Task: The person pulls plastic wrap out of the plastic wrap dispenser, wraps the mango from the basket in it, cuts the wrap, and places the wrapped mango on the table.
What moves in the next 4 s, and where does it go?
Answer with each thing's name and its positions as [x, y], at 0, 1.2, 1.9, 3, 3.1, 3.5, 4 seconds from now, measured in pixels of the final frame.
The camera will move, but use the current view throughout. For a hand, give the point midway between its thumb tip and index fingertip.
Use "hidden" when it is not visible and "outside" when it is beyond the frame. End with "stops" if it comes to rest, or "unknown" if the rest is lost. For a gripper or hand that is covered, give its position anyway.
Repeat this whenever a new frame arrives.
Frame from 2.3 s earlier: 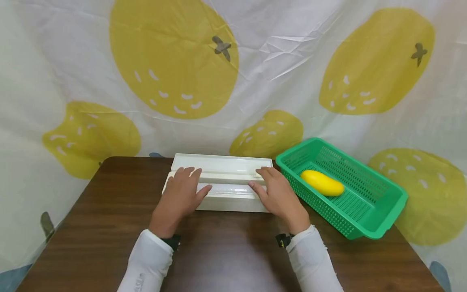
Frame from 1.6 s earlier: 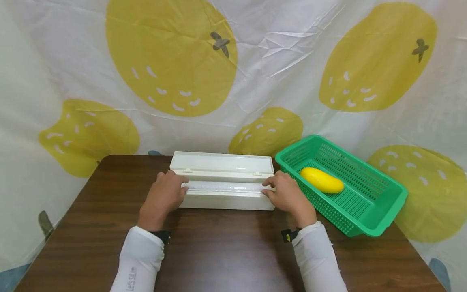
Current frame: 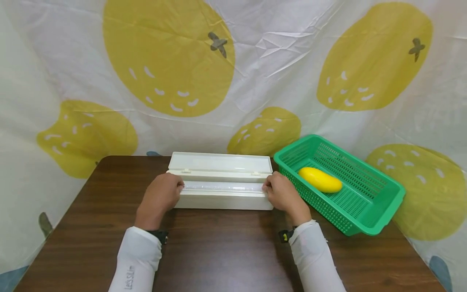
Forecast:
clear plastic wrap sheet: [223, 187] [222, 181] [222, 180] [222, 176] [222, 176] [220, 171] [220, 169]
left hand: [183, 184] [182, 174] [181, 170] [180, 165] [180, 164] [178, 159] [177, 156]
right hand: [259, 185] [258, 174] [258, 171] [262, 167] [262, 166] [262, 162] [262, 159]

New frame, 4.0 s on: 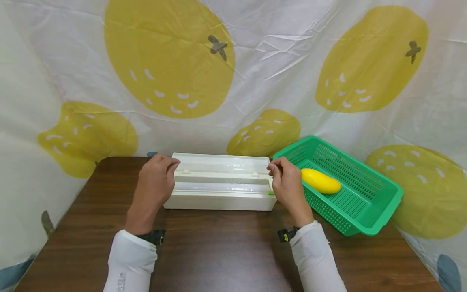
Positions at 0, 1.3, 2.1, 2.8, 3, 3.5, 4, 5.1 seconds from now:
left hand: [178, 163] [175, 159] [172, 157] [170, 155] [169, 154] [167, 154] [164, 152] [160, 153]
right hand: [264, 163] [269, 160] [273, 157] [276, 156] [277, 155] [280, 155] [284, 155] [293, 157]

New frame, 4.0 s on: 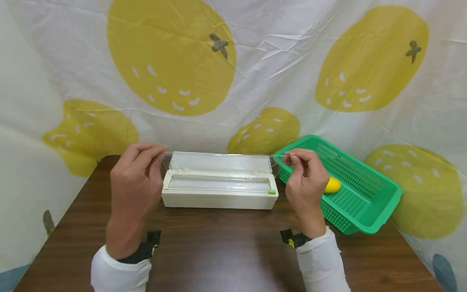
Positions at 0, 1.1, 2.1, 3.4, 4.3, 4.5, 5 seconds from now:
clear plastic wrap sheet: [225, 167] [225, 170] [225, 171] [219, 243] [220, 246] stops
left hand: [166, 149] [162, 149] [157, 150] outside outside [181, 285] [198, 265]
right hand: [284, 153] [293, 155] [298, 157] [270, 284] stops

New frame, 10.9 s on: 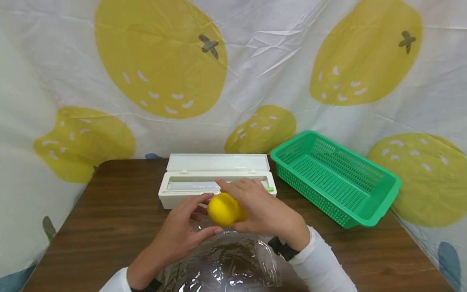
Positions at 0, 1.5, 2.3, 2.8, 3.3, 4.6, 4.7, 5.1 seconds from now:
yellow mango: hidden [224, 211] [221, 223] [218, 231] [217, 235] [226, 235] stops

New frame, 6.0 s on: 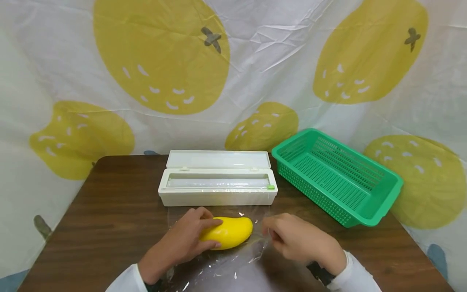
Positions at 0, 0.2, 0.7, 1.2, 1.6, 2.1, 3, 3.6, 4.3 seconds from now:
yellow mango: [226, 232] [226, 233] [226, 235] [225, 235] [225, 234] [224, 234] [217, 235] stops
clear plastic wrap sheet: [219, 255] [216, 255] [211, 255] [211, 255] [211, 255] [211, 255] [210, 253] [203, 248] [203, 240]
left hand: [219, 227] [219, 227] [219, 228] [219, 228] [219, 228] [220, 227] [203, 240] [176, 284] [176, 254]
right hand: [263, 232] [255, 219] [227, 210] unknown

